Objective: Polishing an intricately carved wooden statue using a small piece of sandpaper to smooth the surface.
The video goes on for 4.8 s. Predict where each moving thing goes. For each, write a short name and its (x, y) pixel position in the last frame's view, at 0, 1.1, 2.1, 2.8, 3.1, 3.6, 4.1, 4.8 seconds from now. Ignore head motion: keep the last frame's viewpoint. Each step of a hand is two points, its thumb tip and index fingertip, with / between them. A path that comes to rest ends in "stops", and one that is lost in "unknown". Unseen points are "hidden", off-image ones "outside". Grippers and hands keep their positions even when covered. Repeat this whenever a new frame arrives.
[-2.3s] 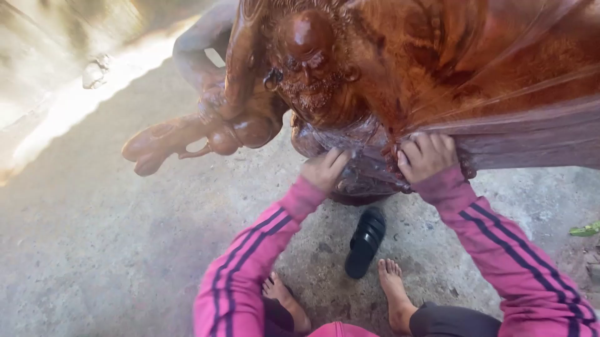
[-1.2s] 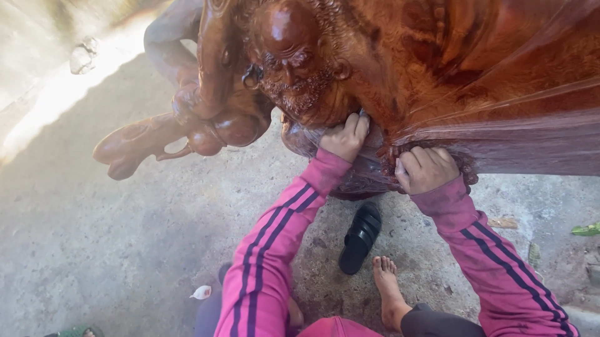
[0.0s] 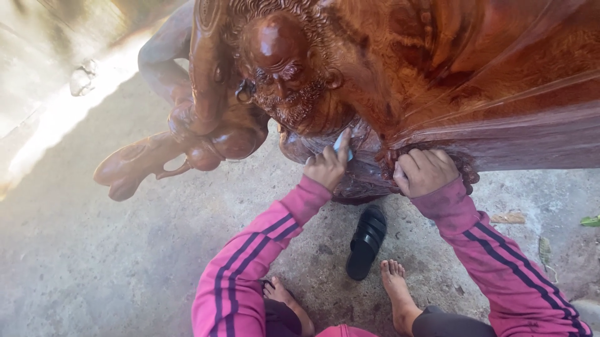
small folded blue sandpaper: (343, 145) (329, 153) (348, 139) (354, 143) (365, 141) (352, 144) (357, 138) (358, 136)
left hand: (332, 150)/(349, 128) (320, 155)/(340, 140) (342, 144)/(359, 122) (347, 153)/(360, 126) (361, 148)/(372, 122) (349, 156)/(360, 127) (350, 149)/(363, 120) (351, 150)/(362, 119)

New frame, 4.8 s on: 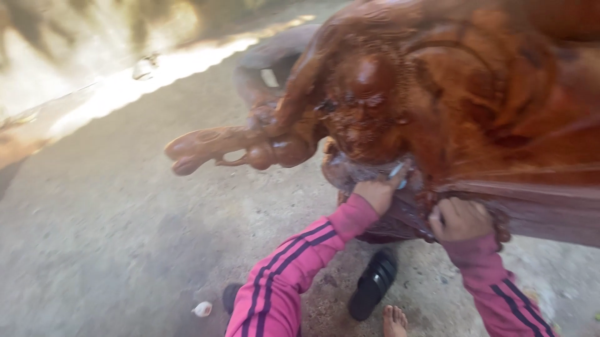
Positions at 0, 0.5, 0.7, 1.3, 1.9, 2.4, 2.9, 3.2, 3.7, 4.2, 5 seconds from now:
small folded blue sandpaper: (398, 175) (389, 182) (392, 179) (396, 180) (398, 184) (381, 185) (359, 182) (362, 179) (362, 179) (360, 182) (379, 202)
left hand: (389, 187)/(406, 161) (381, 192)/(399, 170) (386, 194)/(401, 168) (387, 189)/(405, 166) (390, 188)/(411, 173) (375, 188)/(398, 177) (353, 184)/(372, 174) (363, 186)/(378, 174) (358, 181)/(377, 173) (357, 186)/(374, 176) (373, 209)/(378, 184)

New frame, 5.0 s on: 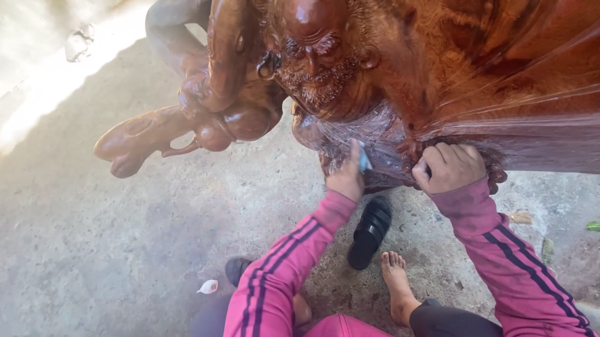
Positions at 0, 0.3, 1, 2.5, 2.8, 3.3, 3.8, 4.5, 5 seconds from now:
small folded blue sandpaper: (362, 158) (336, 139) (381, 155) (380, 163) (410, 184) (363, 167) (371, 168) (352, 165) (375, 175)
left hand: (356, 166)/(358, 139) (335, 148)/(327, 121) (372, 163)/(380, 140) (378, 172)/(367, 143) (402, 191)/(407, 173) (357, 164)/(364, 148) (362, 177)/(368, 153) (354, 173)/(340, 148) (371, 184)/(368, 161)

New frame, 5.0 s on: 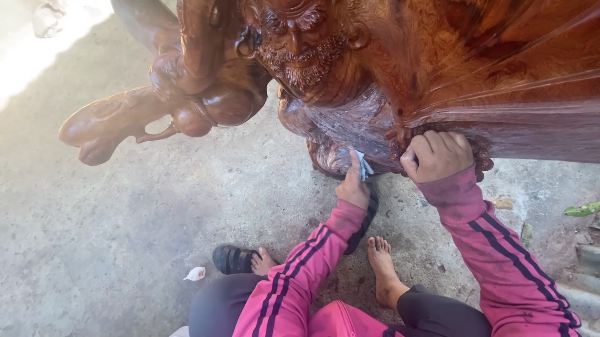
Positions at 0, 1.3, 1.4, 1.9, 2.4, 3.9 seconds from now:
small folded blue sandpaper: (363, 166) (381, 173) (373, 167) (384, 173) (371, 169) (300, 132)
left hand: (358, 174)/(355, 151) (372, 176)/(384, 156) (369, 169)/(383, 154) (375, 176)/(392, 158) (369, 176)/(364, 154) (300, 143)/(288, 116)

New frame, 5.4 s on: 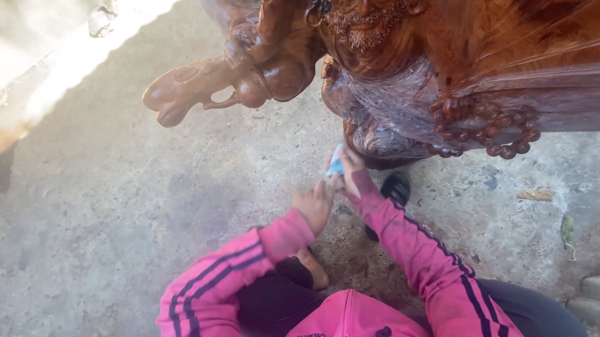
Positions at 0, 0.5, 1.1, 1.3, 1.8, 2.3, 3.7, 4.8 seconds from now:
small folded blue sandpaper: (336, 163) (356, 126) (349, 124) (349, 121) (353, 121) (345, 122) (333, 123) (346, 124)
left hand: (325, 200)/(333, 177) (331, 273)/(345, 252) (338, 266)/(353, 243) (341, 262)/(355, 239) (340, 264)/(353, 240) stops
right hand: (342, 149)/(335, 146) (361, 116)/(353, 111) (359, 114)/(358, 112) (361, 114)/(357, 111) (361, 117)/(358, 117) (356, 113)/(355, 117) (343, 111)/(341, 110) (357, 114)/(354, 116)

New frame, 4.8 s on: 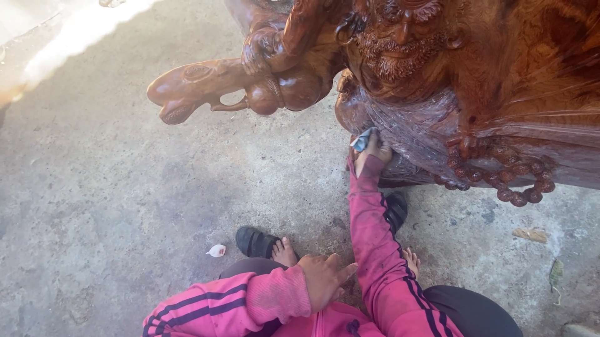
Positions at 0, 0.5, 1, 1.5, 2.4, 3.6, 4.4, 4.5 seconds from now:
small folded blue sandpaper: (362, 140) (362, 142) (359, 144) (352, 141) (350, 143) (358, 145) (357, 139) (354, 141)
right hand: (375, 131)/(371, 133) (373, 134)/(372, 135) (370, 138)/(369, 137) (362, 132)/(361, 131) (360, 133)/(361, 133) (370, 138)/(366, 139) (374, 128)/(371, 135) (368, 130)/(367, 130)

